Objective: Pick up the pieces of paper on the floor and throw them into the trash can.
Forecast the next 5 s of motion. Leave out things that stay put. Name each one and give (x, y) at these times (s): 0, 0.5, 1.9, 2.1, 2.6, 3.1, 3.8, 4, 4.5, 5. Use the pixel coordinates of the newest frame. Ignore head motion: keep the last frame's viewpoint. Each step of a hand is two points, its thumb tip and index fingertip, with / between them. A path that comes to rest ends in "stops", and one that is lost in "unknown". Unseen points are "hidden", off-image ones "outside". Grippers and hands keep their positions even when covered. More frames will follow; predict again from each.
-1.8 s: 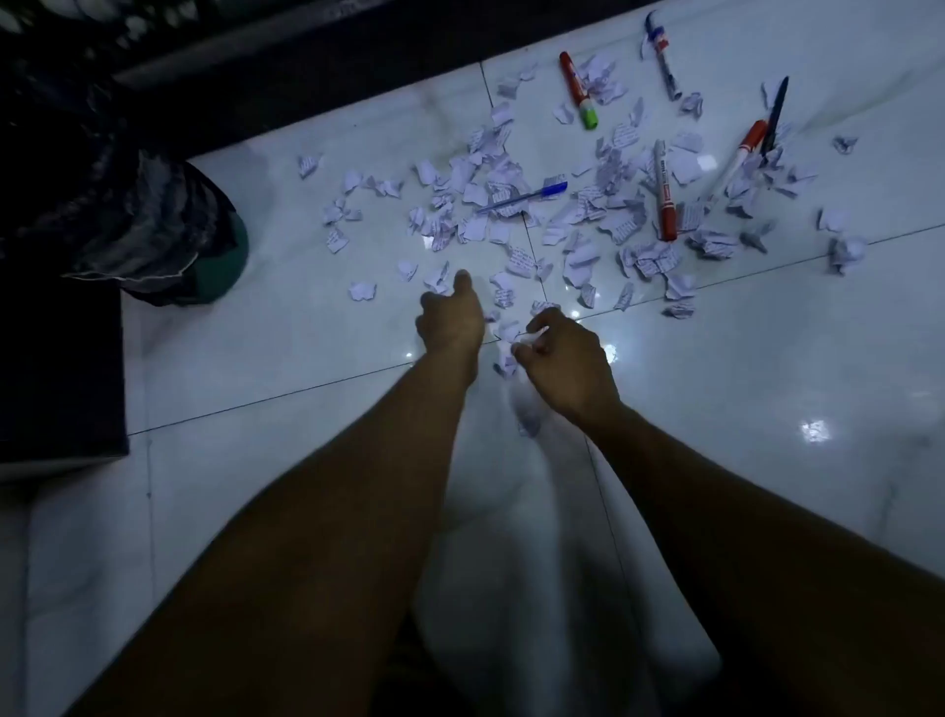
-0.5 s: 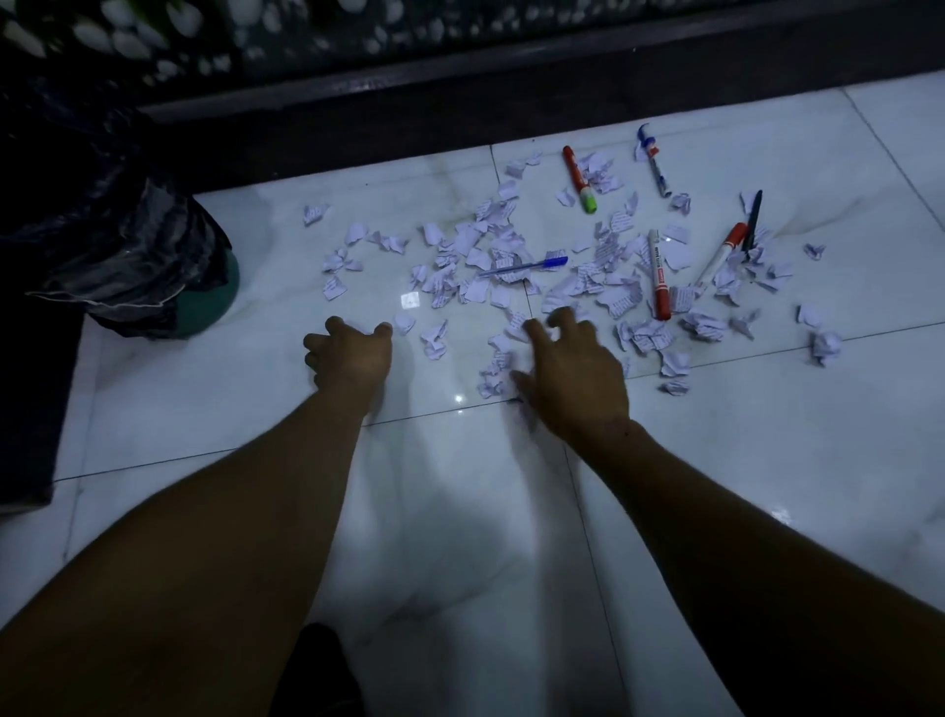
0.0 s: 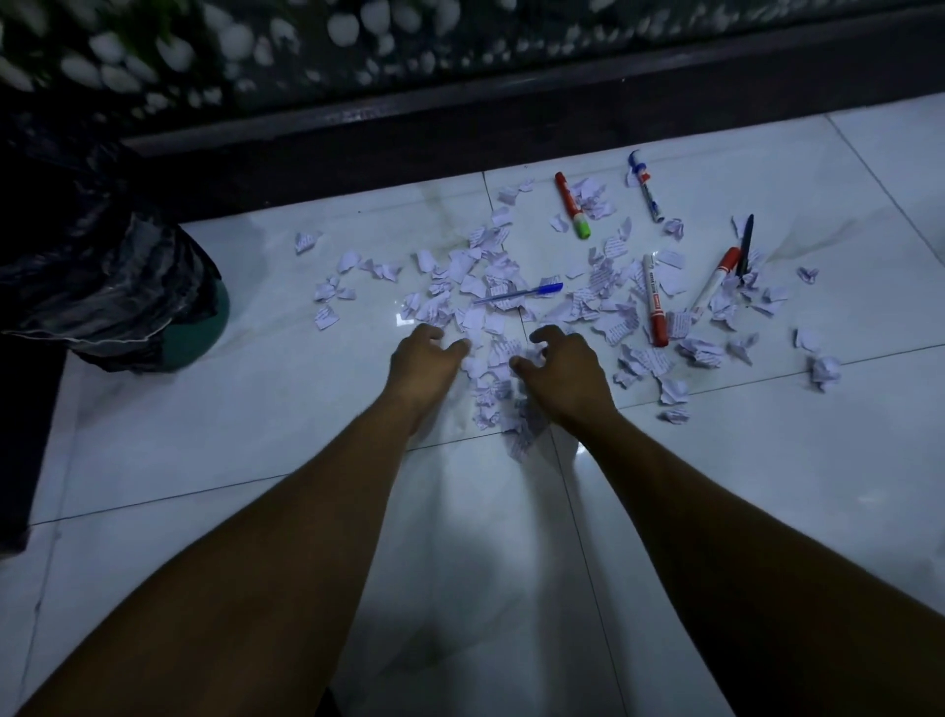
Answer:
bunch of paper scraps: (498, 381) (510, 374) (505, 381) (512, 395) (515, 388) (442, 270) outside outside outside hidden
left hand: (467, 335)/(441, 333) (521, 424)/(483, 340) (485, 381)/(454, 324) (504, 448)/(487, 341) (504, 405)/(502, 385) (424, 295)/(432, 265) outside outside outside (193, 93)/(218, 105)
right hand: (510, 357)/(533, 338) (491, 391)/(524, 340) (515, 396)/(548, 320) (520, 453)/(526, 342) (518, 401)/(522, 388) (443, 270)/(446, 274) outside outside outside (287, 153)/(317, 125)

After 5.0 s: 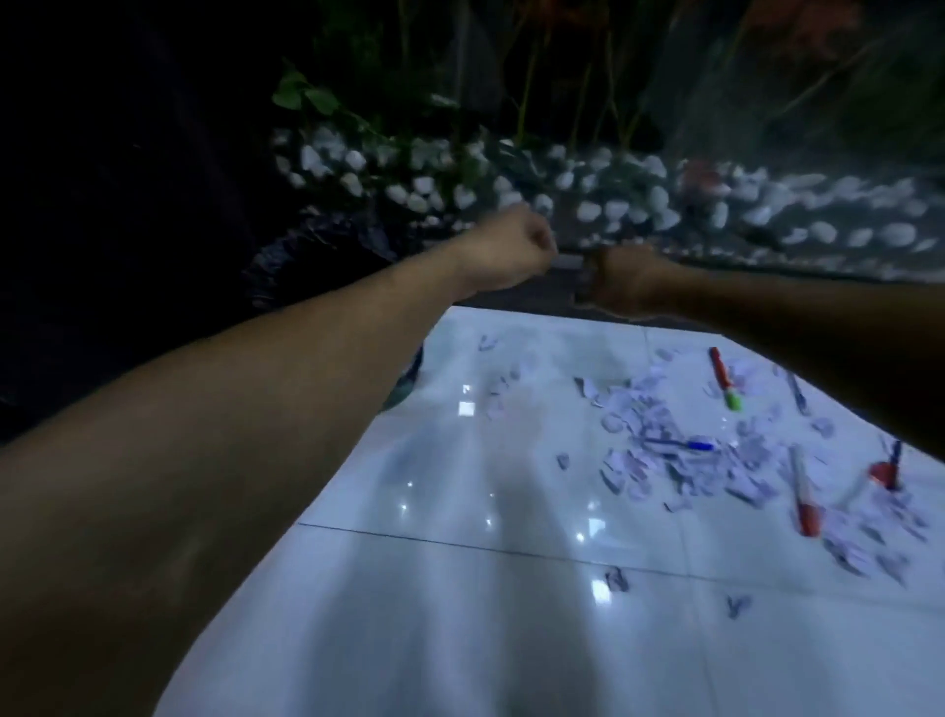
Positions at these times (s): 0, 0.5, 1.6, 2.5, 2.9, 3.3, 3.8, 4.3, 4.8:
bunch of paper scraps: (650, 432) (650, 432) (654, 426) (640, 464) (638, 455) (642, 452) (645, 455) (646, 471) (638, 463)
left hand: (543, 257)/(547, 265) (603, 431)/(593, 404) (624, 422)/(604, 387) (582, 418)/(559, 391) (518, 355)/(489, 334) (601, 416)/(593, 385) (629, 421)/(601, 398) (606, 461)/(584, 414) (574, 478)/(549, 423)
right hand: (566, 300)/(584, 284) (697, 444)/(690, 434) (664, 396)/(672, 365) (599, 423)/(608, 411) (609, 386)/(612, 360) (607, 395)/(596, 388) (666, 397)/(658, 370) (679, 491)/(649, 458) (684, 530)/(652, 522)

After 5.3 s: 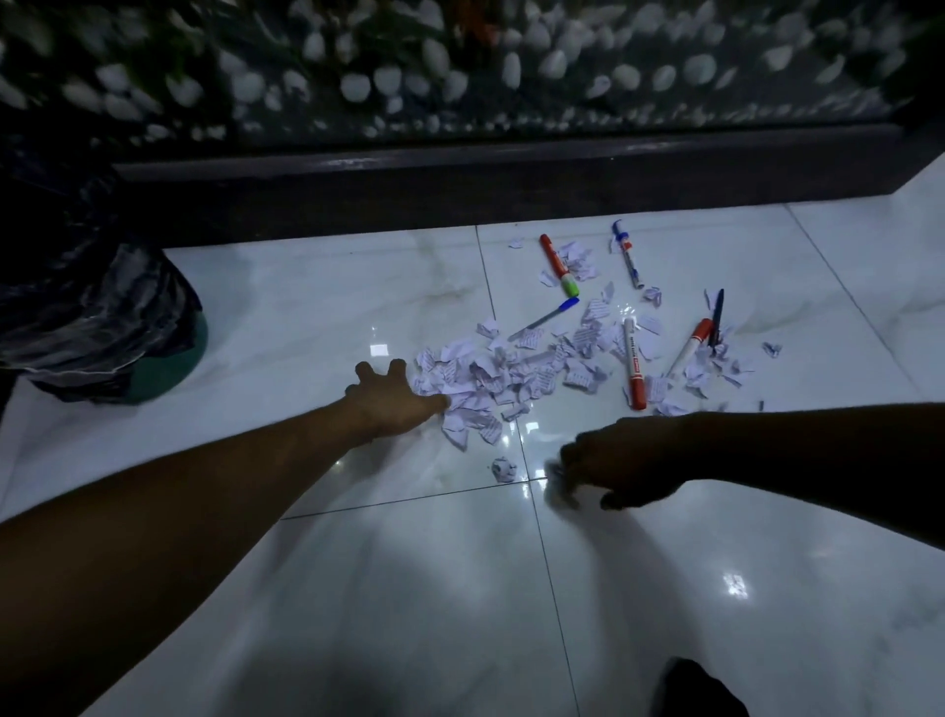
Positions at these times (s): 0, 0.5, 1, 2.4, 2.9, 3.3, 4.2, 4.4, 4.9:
bunch of paper scraps: (480, 381) (481, 379) (487, 412) (446, 287) (55, 25) outside hidden hidden hidden
small bunch of paper scraps: hidden hidden hidden (511, 436) (511, 436) (511, 436) (511, 436) (511, 436) (475, 455)
left hand: (456, 400)/(403, 367) (465, 452)/(429, 345) (486, 472)/(467, 356) (424, 324)/(433, 301) (78, 91)/(64, 73) outside (78, 201)/(56, 161) (263, 210)/(244, 160) (462, 439)/(407, 380)
right hand: (599, 497)/(565, 476) (518, 423)/(507, 327) (518, 493)/(487, 377) (449, 300)/(446, 300) (91, 65)/(92, 69) outside (72, 187)/(91, 182) (282, 223)/(311, 215) (486, 472)/(472, 415)

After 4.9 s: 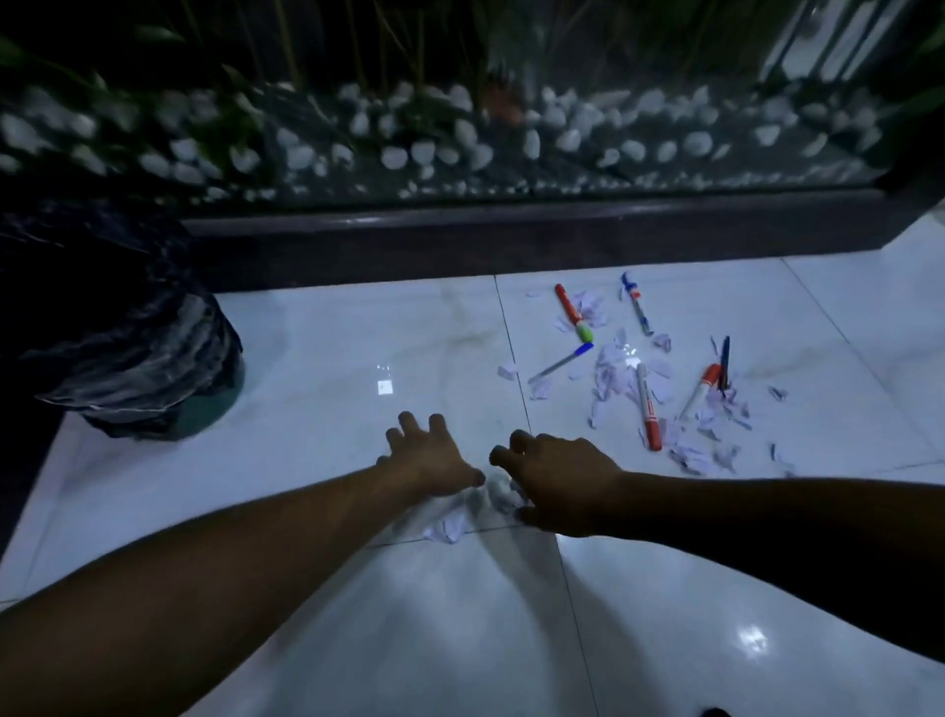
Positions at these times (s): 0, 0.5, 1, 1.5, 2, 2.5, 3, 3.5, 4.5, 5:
white marker with red cap: (648, 407) (648, 407) (648, 407) (648, 407) (648, 407) (648, 407) (648, 407) (648, 407) (654, 405) (603, 355)
small bunch of paper scraps: (499, 495) (512, 495) (492, 441) (288, 226) (61, 281) hidden hidden hidden hidden hidden
left hand: (487, 479)/(434, 421) (502, 526)/(496, 456) (492, 455)/(486, 451) (303, 264)/(287, 248) (62, 304)/(36, 276) (126, 225)/(101, 208) (462, 291)/(445, 252) (556, 374)/(535, 335) (530, 411)/(516, 370) (572, 418)/(541, 379)
right hand: (513, 512)/(499, 456) (521, 525)/(525, 456) (500, 469)/(497, 442) (284, 260)/(281, 248) (60, 277)/(54, 227) (183, 231)/(191, 216) (530, 319)/(533, 306) (618, 381)/(614, 361) (653, 399)/(679, 396) (596, 328)/(604, 340)

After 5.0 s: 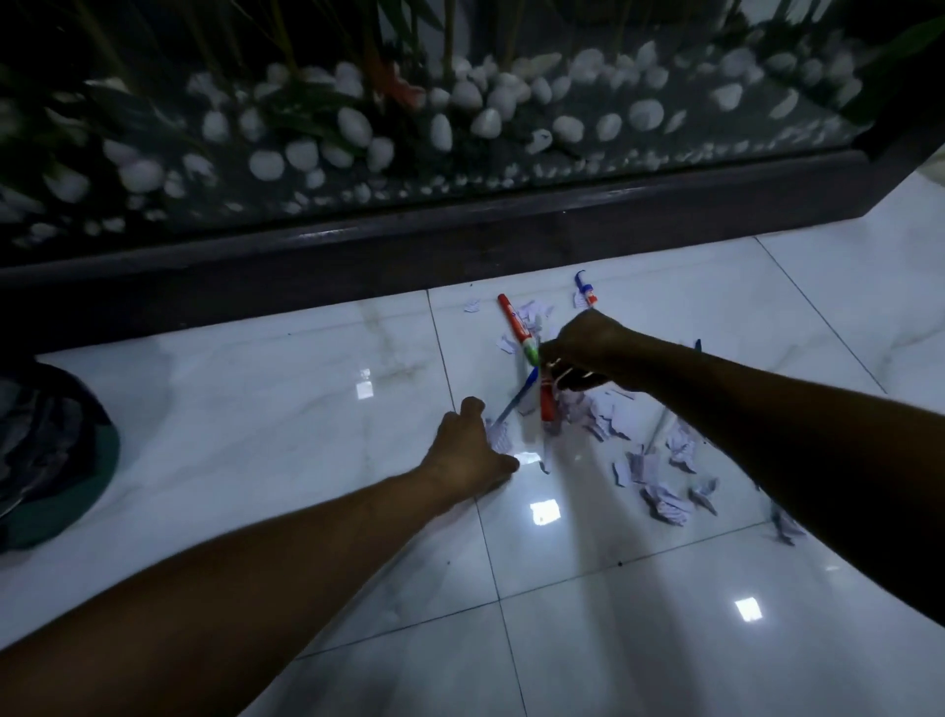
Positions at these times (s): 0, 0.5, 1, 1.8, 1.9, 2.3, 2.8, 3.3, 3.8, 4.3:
blue ballpoint pen: (517, 399) (501, 416) (429, 345) (377, 391) stops
white marker with red cap: (548, 387) (447, 376) stops
red pen with green cap: (518, 328) (518, 328) (510, 328) (497, 328) (492, 327) (416, 349) stops
white marker with blue cap: (588, 294) (588, 294) (588, 294) (588, 294) (588, 294) (588, 294) (588, 294) (588, 294) (589, 295) (607, 299)
bunch of paper scraps: (613, 429) (613, 429) (613, 429) (613, 429) (613, 429) (613, 429) (575, 407) (595, 414) (588, 403) (606, 399)
left hand: (519, 463)/(483, 413) (511, 452)/(479, 418) (513, 452)/(483, 415) (521, 446)/(494, 406) (523, 445)/(495, 406) (530, 431)/(511, 405) (507, 317)/(475, 285) (583, 379)/(563, 335) (570, 385)/(551, 333) (592, 402)/(571, 350)
right hand: (539, 352)/(551, 365) (519, 405)/(500, 397) (431, 323)/(437, 313) (505, 351)/(518, 318) (498, 345)/(510, 312) (520, 314)/(525, 306) (525, 363)/(520, 344) (581, 338)/(572, 306) (600, 322)/(586, 300) (596, 323)/(613, 304)

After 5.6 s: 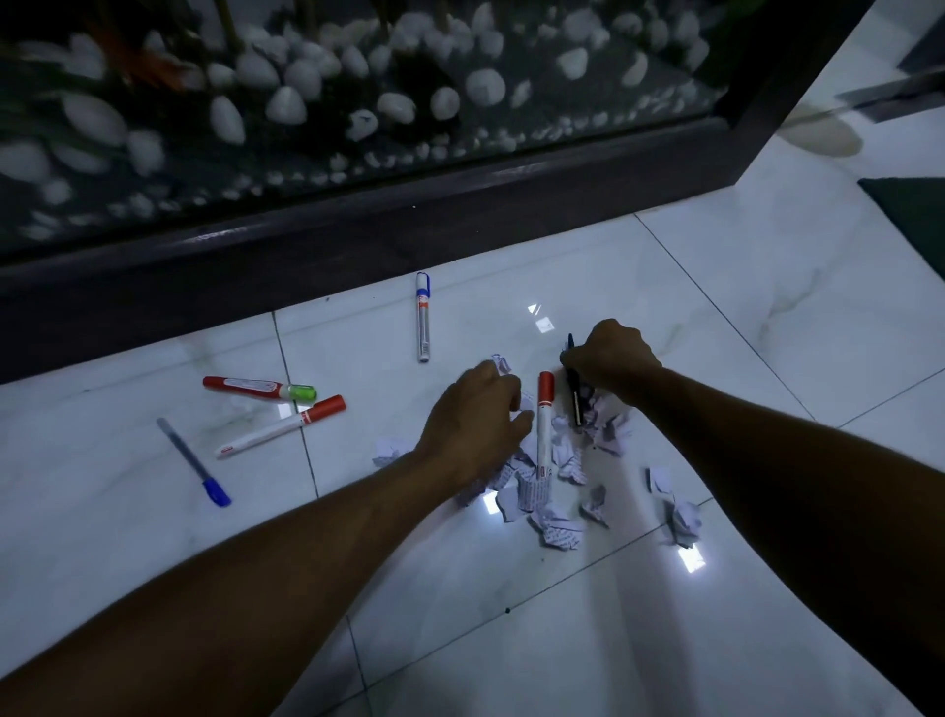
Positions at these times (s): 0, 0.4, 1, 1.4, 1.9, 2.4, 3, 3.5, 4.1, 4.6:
black pen: (574, 380) (571, 350) (512, 293) (512, 293) (512, 293) (512, 293) (512, 293) (512, 293) (512, 293) hidden
white marker with red cap: (545, 424) (557, 403) (488, 324) (477, 336) (477, 336) (477, 336) (477, 336) (477, 336) hidden hidden
bunch of paper scraps: (532, 473) (532, 473) (532, 473) (534, 460) (559, 488) (593, 543) (570, 546) (521, 532) (127, 691) hidden
left hand: (532, 402)/(516, 400) (569, 416)/(540, 407) (481, 316)/(491, 338) (511, 402)/(488, 363) (455, 440)/(410, 398) (554, 497)/(491, 430) (538, 581)/(504, 428) (512, 500)/(514, 445) (416, 415)/(408, 341) outside
right hand: (561, 355)/(584, 359) (574, 326)/(579, 339) (553, 337)/(565, 336) (549, 370)/(541, 373) (604, 395)/(603, 382) (626, 438)/(638, 407) (564, 559)/(574, 429) (510, 500)/(512, 461) (407, 410)/(412, 377) outside

